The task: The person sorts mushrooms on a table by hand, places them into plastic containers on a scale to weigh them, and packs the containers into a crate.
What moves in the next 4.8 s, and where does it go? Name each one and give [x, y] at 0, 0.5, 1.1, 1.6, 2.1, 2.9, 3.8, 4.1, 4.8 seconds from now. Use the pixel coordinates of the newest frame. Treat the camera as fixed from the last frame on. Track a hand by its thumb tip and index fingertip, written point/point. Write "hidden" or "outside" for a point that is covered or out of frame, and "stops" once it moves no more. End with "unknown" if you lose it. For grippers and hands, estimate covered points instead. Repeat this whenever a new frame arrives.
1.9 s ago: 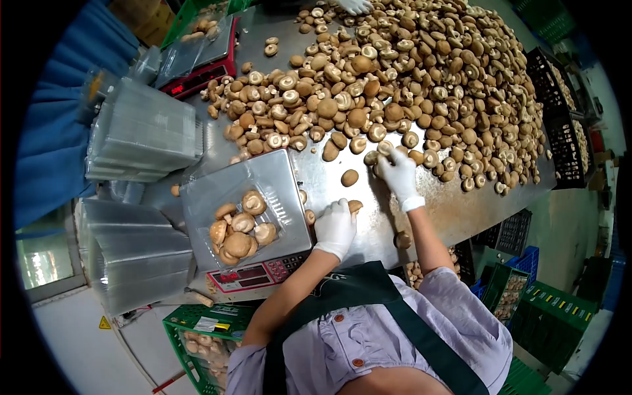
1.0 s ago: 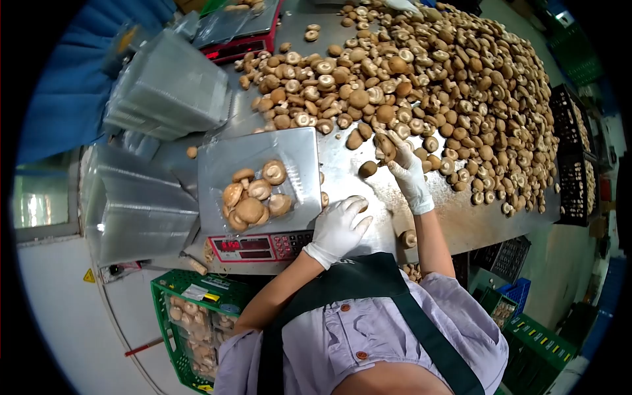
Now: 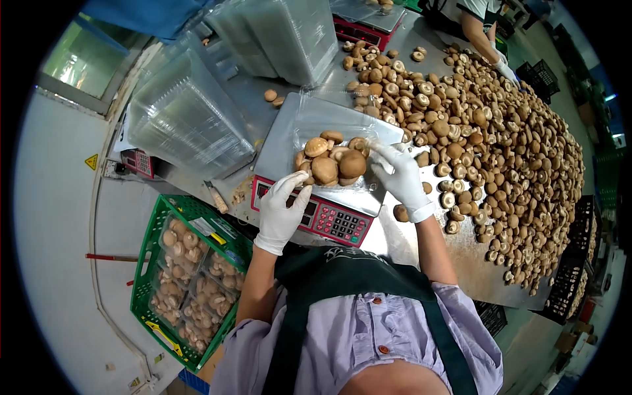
left hand: [307, 190]/[303, 177] [258, 160]/[254, 147] [279, 126]/[275, 117] [308, 91]/[301, 90] [276, 93]/[283, 89] [329, 168]/[324, 140] [298, 83]/[299, 80] [285, 115]/[291, 103] [294, 174]/[295, 167]
right hand: [378, 169]/[372, 141] [390, 165]/[392, 146] [359, 159]/[375, 141] [416, 167]/[415, 163] [383, 179]/[387, 156] [379, 163]/[373, 141] [405, 162]/[405, 147] [413, 159]/[415, 145] [376, 192]/[375, 190]

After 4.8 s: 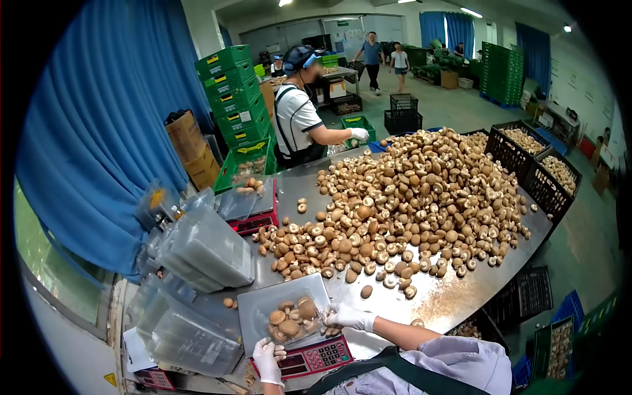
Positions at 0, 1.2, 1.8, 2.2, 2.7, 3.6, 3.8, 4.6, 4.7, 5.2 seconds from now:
clear clamshell box of mushrooms: [293, 320] [316, 355] [314, 292] [314, 292] [303, 305] outside outside stops
clear clamshell box of large mushrooms: outside outside outside outside outside outside outside [239, 388] [249, 363] [288, 313]
large tan mushroom: hidden hidden hidden hidden hidden hidden hidden [234, 388] [244, 363] [289, 321]
left hand: [270, 343]/[268, 338] [265, 394]/[240, 387] [277, 356]/[259, 353] [233, 382]/[232, 378] [269, 349]/[269, 346] outside outside outside/[238, 391] [255, 382]/[256, 371] [280, 328]/[263, 302]
right hand: [323, 320]/[323, 320] [301, 345]/[300, 348] [314, 359]/[319, 360] [315, 283]/[315, 284] [292, 315]/[294, 297] [299, 376]/[293, 373] [299, 373]/[295, 371] [284, 386]/[264, 358] [280, 364]/[273, 337] [325, 302]/[324, 288]

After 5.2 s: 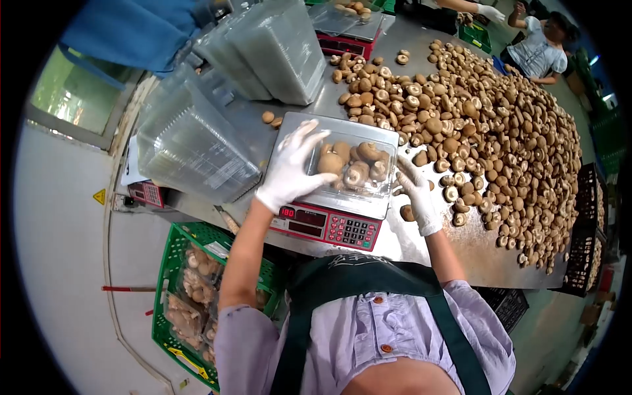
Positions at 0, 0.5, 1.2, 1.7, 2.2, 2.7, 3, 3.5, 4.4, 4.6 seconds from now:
clear clamshell box of large mushrooms: [354, 166] [374, 167] [382, 163] [371, 167] [367, 166] [371, 162] [371, 162] [386, 173] [370, 177] [367, 177]
large tan mushroom: [331, 164] [331, 164] [331, 164] [331, 164] [347, 184] [359, 192] [364, 196] [416, 223] [524, 336] [518, 329]
left hand: [331, 181]/[327, 136] [354, 199]/[363, 149] [367, 192]/[368, 152] [342, 127]/[331, 102] [357, 191]/[347, 173] [369, 201]/[362, 180] [375, 205]/[374, 184] [389, 170]/[390, 146] [379, 171]/[377, 150] [377, 171]/[376, 150]
right hand: [396, 176]/[399, 157] [385, 193]/[406, 164] [392, 182]/[407, 160] [393, 183]/[407, 160] [397, 184]/[407, 160] [373, 205]/[388, 175] [380, 201]/[385, 184] [441, 241]/[443, 234] [531, 334]/[532, 337] [524, 325]/[525, 330]

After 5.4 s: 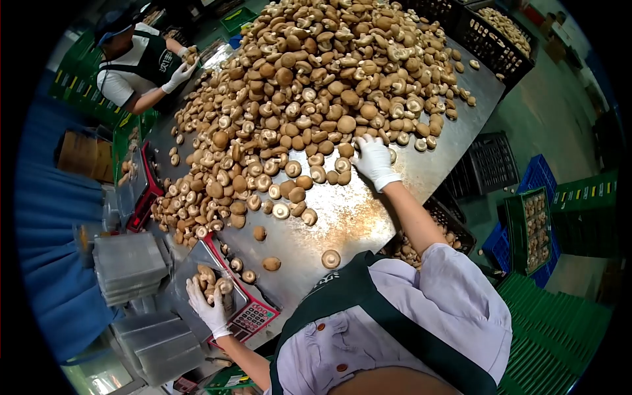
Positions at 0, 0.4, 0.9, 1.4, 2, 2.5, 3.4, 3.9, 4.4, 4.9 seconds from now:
clear clamshell box of large mushrooms: [212, 284] [211, 285] [210, 286] [212, 292] [212, 292] [212, 292] [214, 289] [210, 293] [215, 307] outside
round tan mushroom: [346, 124] [346, 124] [326, 149] [244, 242] [203, 281] [204, 276] hidden hidden hidden hidden
left hand: [217, 289]/[194, 277] [217, 289]/[195, 278] [207, 293]/[190, 285] [207, 305]/[189, 300] [187, 317]/[181, 311] [161, 299]/[166, 290] [225, 319]/[225, 318] [230, 329]/[239, 319] [222, 334]/[229, 317] outside
right hand: [356, 155]/[360, 141] [333, 173]/[333, 165] [324, 159]/[329, 140] [243, 236]/[241, 241] [203, 296]/[184, 288] [220, 233]/[213, 219] [234, 264]/[232, 255] [228, 262]/[230, 254] [208, 277]/[209, 274] [238, 361]/[239, 358]

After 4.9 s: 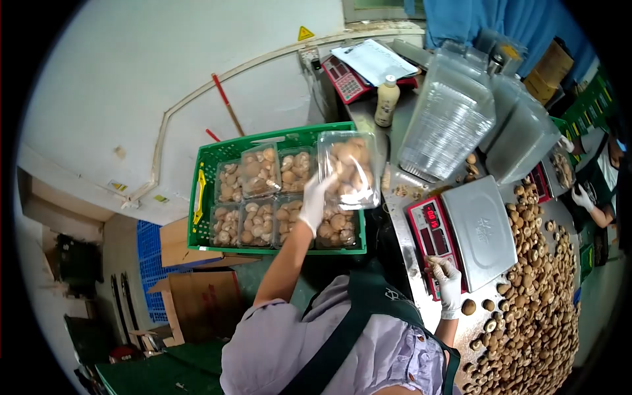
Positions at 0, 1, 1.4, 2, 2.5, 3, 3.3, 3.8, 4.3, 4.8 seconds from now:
clear clamshell box of large mushrooms: [349, 170] [332, 166] stops
clear plastic clamshell container: hidden hidden hidden hidden hidden hidden [460, 30] [480, 230] stops
brown mushroom with white stem: [446, 353] [446, 353] [446, 353] [446, 353] [446, 353] [446, 353] [446, 353] [447, 351] [475, 373] hidden
left hand: [337, 176]/[339, 167] [288, 151]/[270, 149] [420, 111]/[424, 99] [443, 88]/[445, 88] [426, 75]/[430, 76] [430, 71]/[435, 73] [460, 26]/[456, 21] [467, 253]/[474, 253] [478, 329]/[493, 320] [500, 341]/[520, 330]
right hand: [433, 264]/[430, 258] [428, 255]/[424, 250] [443, 270]/[439, 266] [444, 324]/[442, 319] [448, 336]/[447, 331] [453, 335]/[451, 330] [454, 340]/[452, 337] [447, 347]/[460, 355] [480, 370]/[487, 376] [498, 361]/[506, 369]

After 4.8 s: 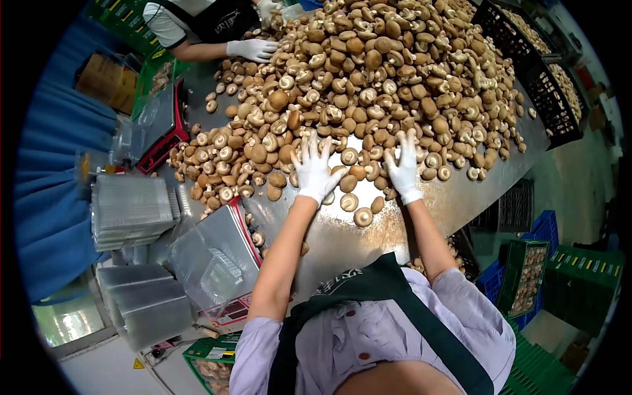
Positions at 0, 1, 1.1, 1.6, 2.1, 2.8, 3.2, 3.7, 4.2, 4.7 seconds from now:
oval brown mushroom: hidden hidden hidden [298, 201] [306, 208] [311, 184] [321, 256] [328, 272] [328, 270] [332, 263]
brown mushroom with pale underside: hidden hidden hidden hidden [364, 160] [366, 152] [328, 187] [323, 254] [321, 254] [325, 247]
light brown mushroom: hidden hidden hidden hidden hidden hidden [314, 187] [314, 188] [320, 193] [316, 226]
left hand: [347, 171]/[329, 137] [327, 242]/[323, 221] [324, 251]/[320, 233] [301, 229]/[293, 218] [311, 215]/[309, 197] [312, 188]/[311, 172] [305, 227]/[331, 223] [309, 238]/[341, 230] [313, 241]/[334, 228] [313, 231]/[335, 225]
right hand: [383, 155]/[397, 134] [348, 239]/[343, 217] [342, 250]/[334, 231] [343, 162]/[343, 150] [369, 157]/[365, 150] [360, 150]/[361, 141] [330, 182]/[332, 181] [325, 192]/[318, 183] [326, 187]/[319, 181] [346, 229]/[327, 217]

